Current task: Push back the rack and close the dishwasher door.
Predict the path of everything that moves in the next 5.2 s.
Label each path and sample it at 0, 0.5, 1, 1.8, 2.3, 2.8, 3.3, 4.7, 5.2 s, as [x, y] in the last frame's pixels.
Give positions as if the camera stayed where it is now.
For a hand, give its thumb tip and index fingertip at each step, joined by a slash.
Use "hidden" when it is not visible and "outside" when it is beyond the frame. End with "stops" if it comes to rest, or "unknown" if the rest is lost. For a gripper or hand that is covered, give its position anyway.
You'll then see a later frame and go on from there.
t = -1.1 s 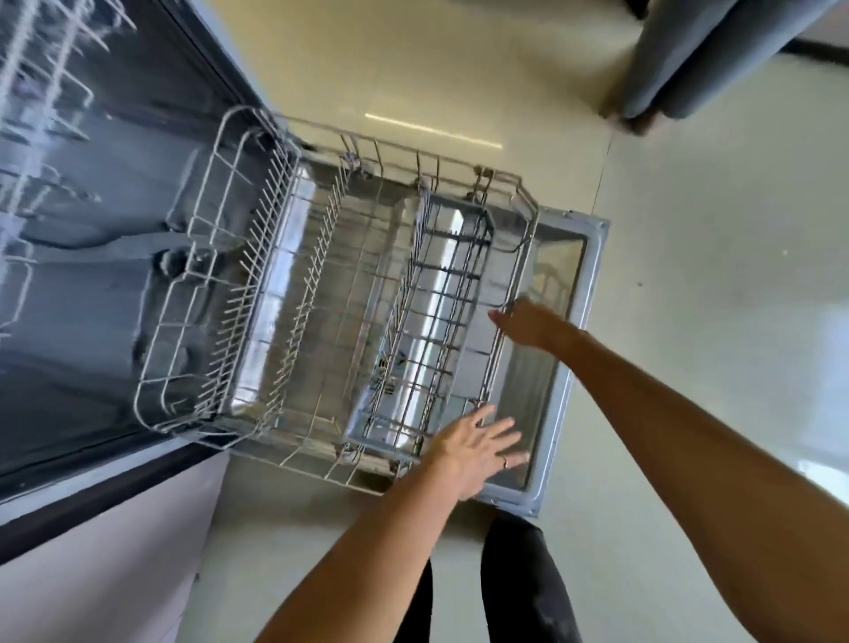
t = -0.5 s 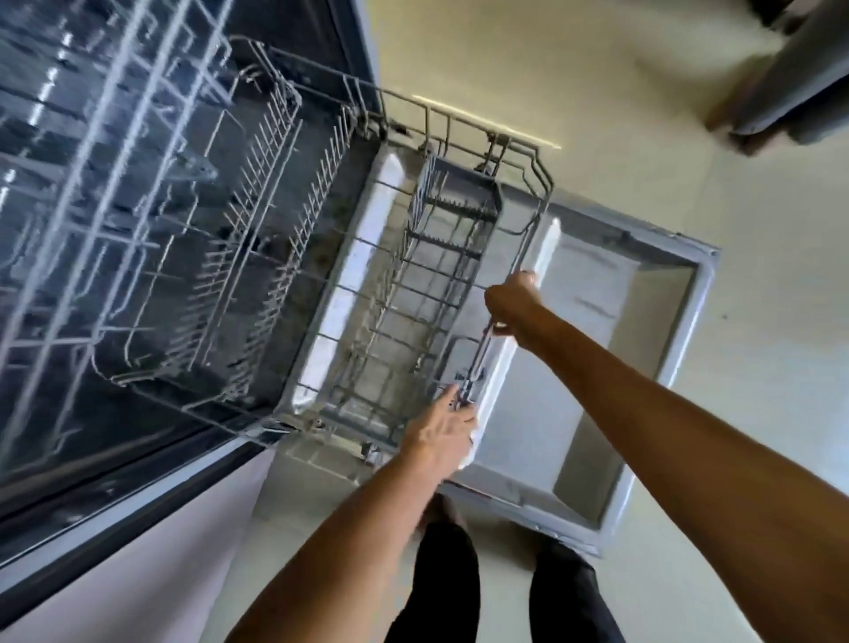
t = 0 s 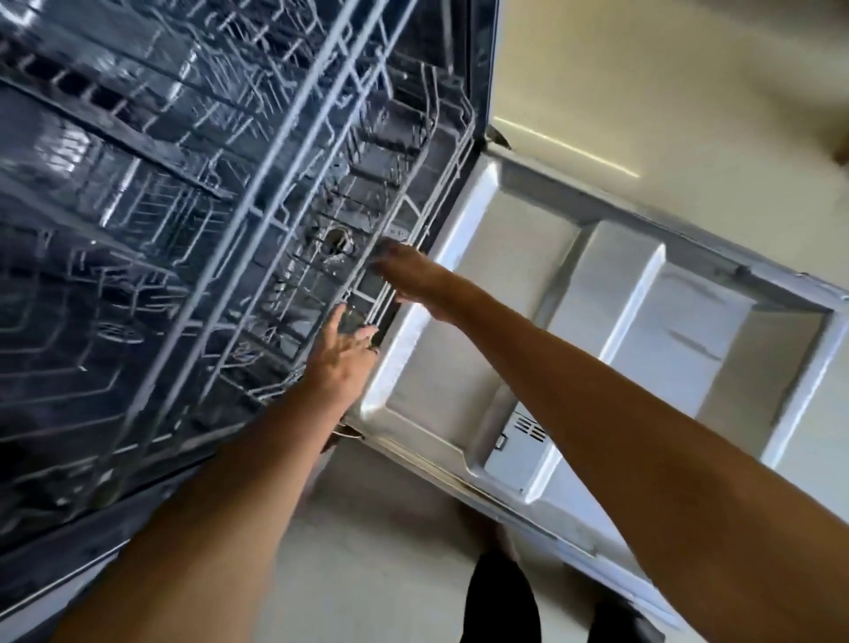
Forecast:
lower wire dishwasher rack: [292, 232] [316, 254] [316, 254] [316, 254] [316, 254] [316, 254] [316, 254] hidden hidden
stainless steel dishwasher door: [584, 361] [584, 361] [584, 361] [581, 355] [576, 342] [617, 359] [725, 417] [404, 186] [433, 172]
right hand: [380, 266]/[372, 260] [455, 302]/[463, 273] [703, 404]/[703, 372] [756, 511]/[734, 504] [745, 499]/[701, 496] [841, 559]/[798, 561] outside unknown

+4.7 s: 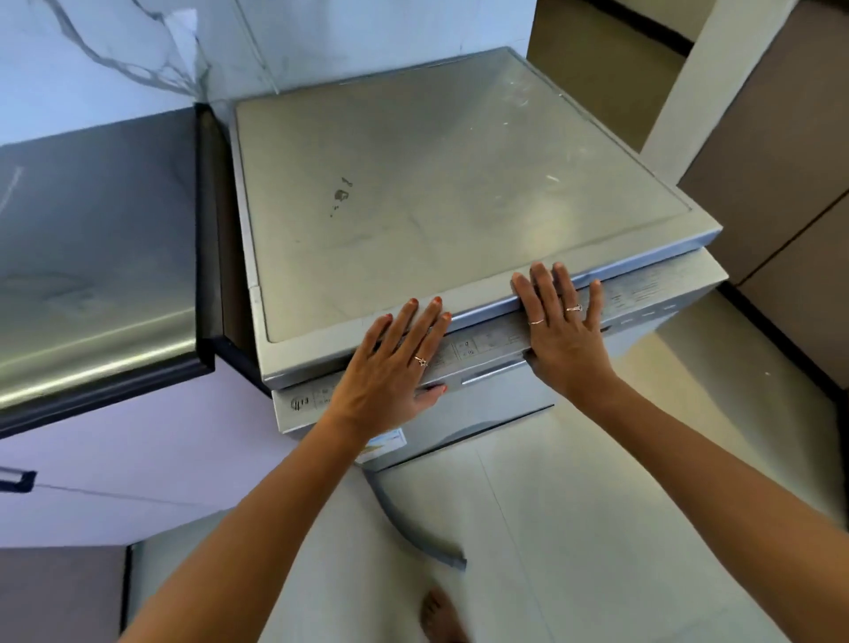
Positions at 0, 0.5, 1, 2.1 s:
stainless steel dishwasher door: [494, 381] [510, 382] [517, 369] [504, 372]
left hand: [442, 381]/[437, 310] [461, 370]/[444, 273] [440, 362]/[425, 300] [467, 334]/[445, 271]
right hand: [536, 352]/[527, 278] [566, 338]/[534, 265] [575, 318]/[544, 272] [537, 320]/[538, 276]

